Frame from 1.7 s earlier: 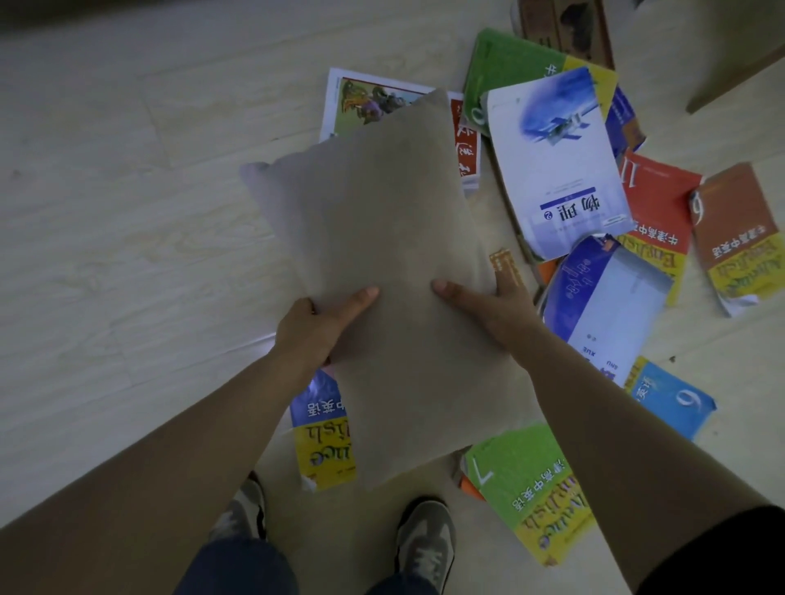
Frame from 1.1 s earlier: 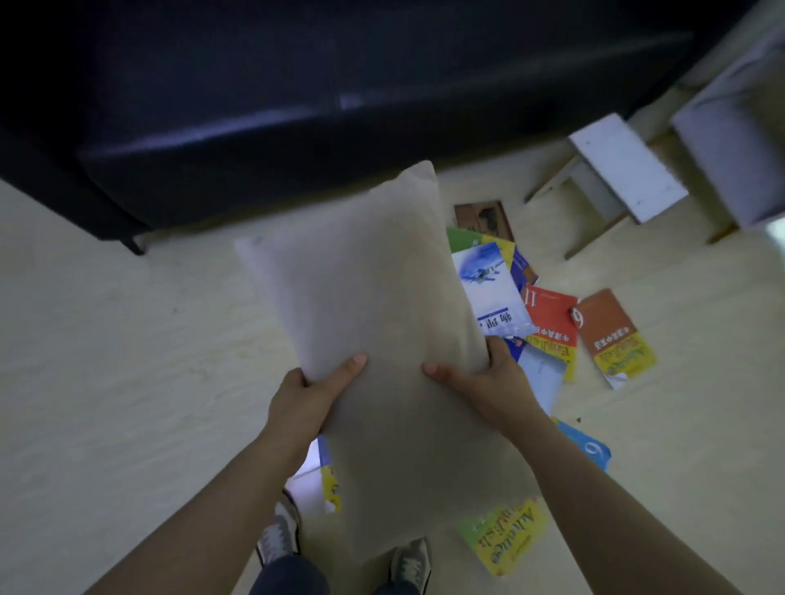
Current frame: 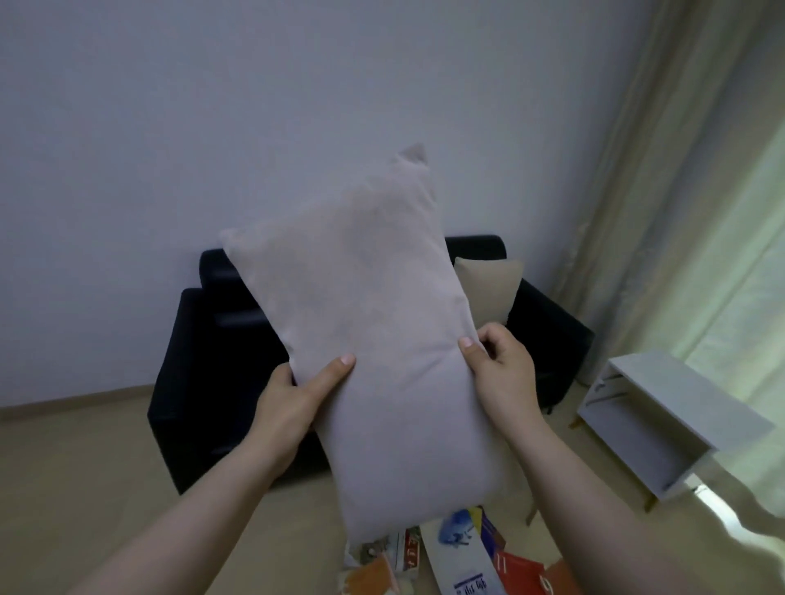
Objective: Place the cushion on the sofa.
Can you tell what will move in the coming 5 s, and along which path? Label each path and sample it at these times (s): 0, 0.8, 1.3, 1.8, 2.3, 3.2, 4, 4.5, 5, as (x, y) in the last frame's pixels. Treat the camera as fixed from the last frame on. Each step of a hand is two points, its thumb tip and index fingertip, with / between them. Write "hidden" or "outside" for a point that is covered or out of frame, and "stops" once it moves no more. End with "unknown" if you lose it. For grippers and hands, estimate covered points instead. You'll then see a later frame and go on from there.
rectangular beige cushion: (383, 350) (288, 271) (318, 267) (337, 264) (344, 259) (385, 288) (384, 313) stops
left hand: (349, 358)/(329, 360) (211, 247)/(193, 225) (292, 203)/(300, 198) (321, 208)/(326, 215) (334, 222)/(334, 226) (378, 258)/(379, 261) (376, 290)/(377, 294) (377, 287)/(377, 288) (357, 278)/(360, 277)
right hand: (465, 339)/(476, 358) (309, 225)/(305, 235) (317, 211)/(320, 216) (344, 220)/(346, 225) (355, 228)/(355, 226) (394, 262)/(395, 263) (395, 289)/(392, 292) (396, 288)/(397, 287) (380, 284)/(386, 282)

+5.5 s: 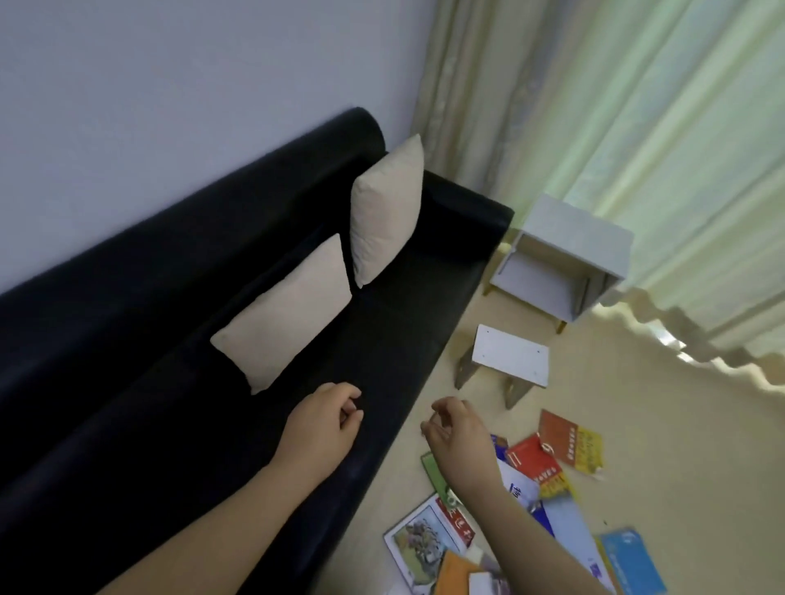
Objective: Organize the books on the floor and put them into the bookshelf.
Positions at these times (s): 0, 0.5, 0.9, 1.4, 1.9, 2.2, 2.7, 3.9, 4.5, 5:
left hand: (360, 404)/(362, 386) outside outside outside outside outside outside outside outside outside
right hand: (425, 419)/(431, 403) outside outside outside outside outside outside outside outside/(559, 580) outside/(562, 576)

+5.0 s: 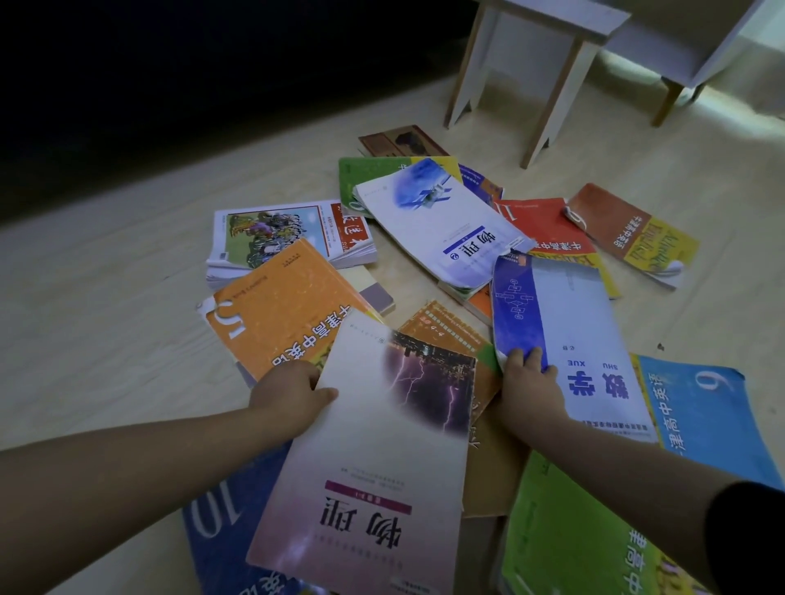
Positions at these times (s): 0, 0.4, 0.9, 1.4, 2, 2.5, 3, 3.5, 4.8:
pink physics textbook with lightning cover: (374, 456) (372, 450) (406, 414) (370, 446) (342, 443) (343, 434) (337, 433) (335, 441) (336, 446)
blue and white math textbook: (568, 343) (566, 336) (545, 379) (446, 404) (438, 438) (435, 434) (427, 431) (416, 445) (438, 513)
physics textbook with satellite cover: (444, 224) (444, 224) (444, 224) (444, 224) (444, 224) (444, 224) (442, 226) (457, 312) (433, 375)
left hand: (336, 382)/(321, 394) (332, 381)/(317, 398) (341, 364)/(338, 372) (348, 348)/(344, 372) (357, 369)/(346, 378) (360, 369)/(346, 370) (354, 371)/(340, 373) (347, 372)/(335, 382) (349, 368)/(340, 384)
right hand: (502, 393)/(517, 351) (533, 366)/(535, 370) (531, 392)/(526, 395) (438, 456)/(420, 452) (450, 357)/(444, 349) (461, 295)/(466, 298) (453, 277)/(457, 284) (440, 388)/(444, 396) (496, 416)/(496, 412)

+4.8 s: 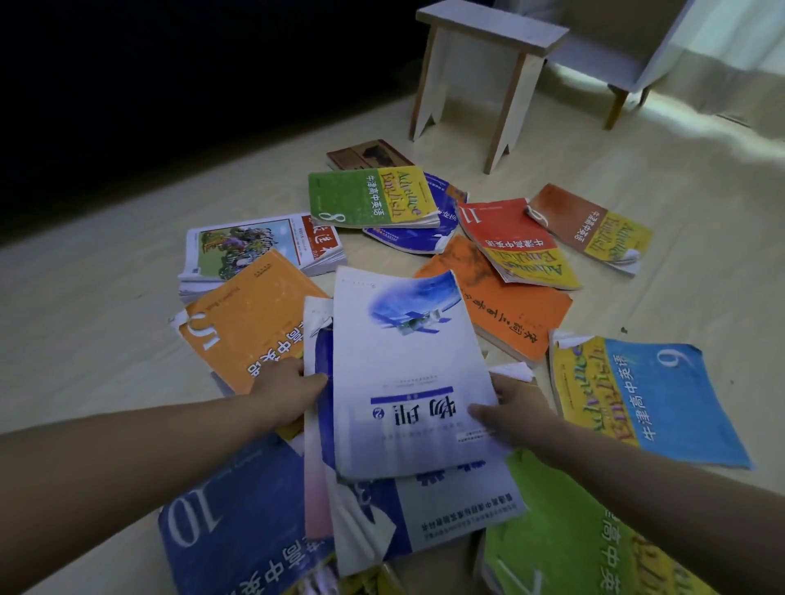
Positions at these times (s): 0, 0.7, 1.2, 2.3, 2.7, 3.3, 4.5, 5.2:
pink physics textbook with lightning cover: (315, 448) (358, 309) (366, 307) hidden hidden hidden (485, 123) hidden
blue and white math textbook: (417, 503) (362, 578) (361, 581) (380, 550) (468, 555) hidden (597, 140) hidden
physics textbook with satellite cover: (411, 374) (390, 435) (401, 431) (404, 416) (426, 424) (367, 439) (498, 268) (505, 294)
left hand: (323, 369)/(316, 385) (320, 374)/(316, 375) (331, 380)/(323, 380) (343, 384)/(335, 377) (399, 359)/(391, 308) (356, 377)/(343, 355) (423, 259)/(412, 257) (477, 267)/(437, 259)
right hand: (467, 404)/(468, 400) (458, 484)/(454, 468) (456, 437)/(476, 429) (447, 421)/(457, 411) (466, 390)/(459, 363) (442, 376)/(460, 328) (543, 268)/(558, 250) (515, 308)/(547, 287)

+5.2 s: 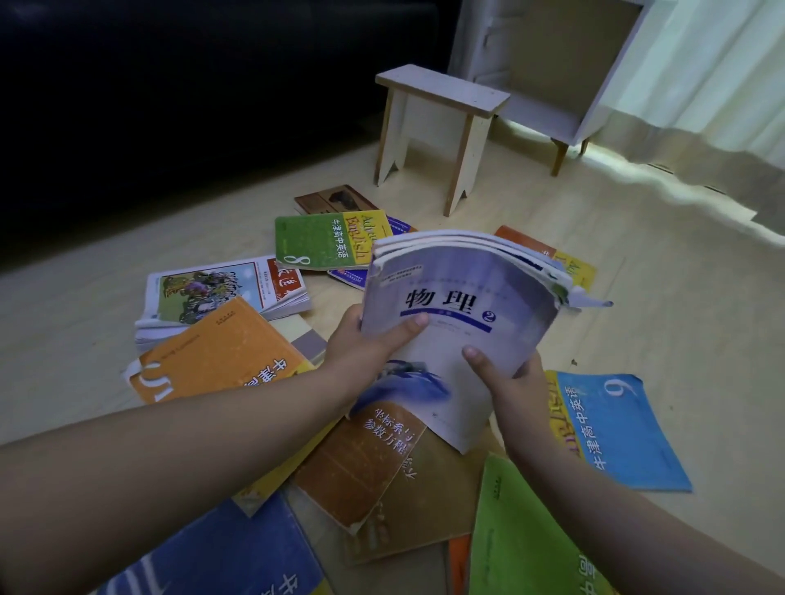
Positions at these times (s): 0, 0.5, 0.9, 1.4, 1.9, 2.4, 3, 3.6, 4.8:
physics textbook with satellite cover: (451, 337) (450, 335) (448, 328) (448, 331) (458, 305) (436, 211) hidden hidden hidden
left hand: (423, 314)/(392, 304) (426, 331)/(385, 306) (385, 359)/(374, 336) (381, 342)/(376, 334) (394, 316)/(388, 316) (371, 212)/(358, 227) unknown
right hand: (463, 349)/(493, 327) (472, 349)/(501, 328) (472, 356)/(497, 337) (477, 360)/(493, 342) (505, 328)/(518, 310) (492, 223)/(494, 222) unknown

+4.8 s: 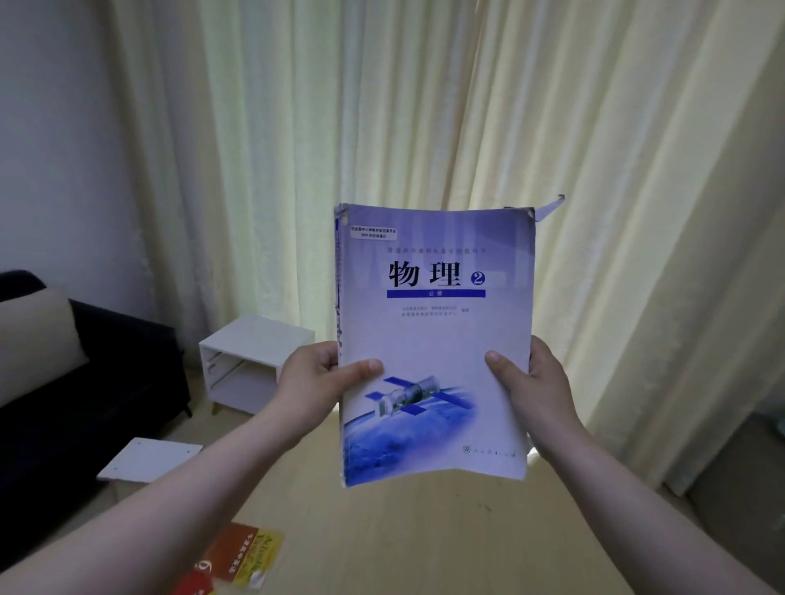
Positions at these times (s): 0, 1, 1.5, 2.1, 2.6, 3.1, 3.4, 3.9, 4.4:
physics textbook with satellite cover: (435, 343) (426, 252) (371, 232) (292, 231) (266, 233) (243, 250) (218, 269) (188, 321) (206, 380)
left hand: (388, 362)/(367, 371) (408, 251)/(392, 263) (357, 238)/(352, 240) (278, 235)/(274, 239) (258, 240)/(257, 244) (237, 255)/(235, 259) (209, 276)/(208, 278) (178, 332)/(180, 338) (199, 389)/(198, 393)
right hand: (493, 350)/(497, 339) (452, 252)/(453, 250) (390, 235)/(389, 233) (309, 231)/(308, 229) (280, 234)/(278, 231) (255, 250)/(253, 250) (232, 268)/(229, 267) (205, 320)/(202, 316) (220, 377)/(221, 376)

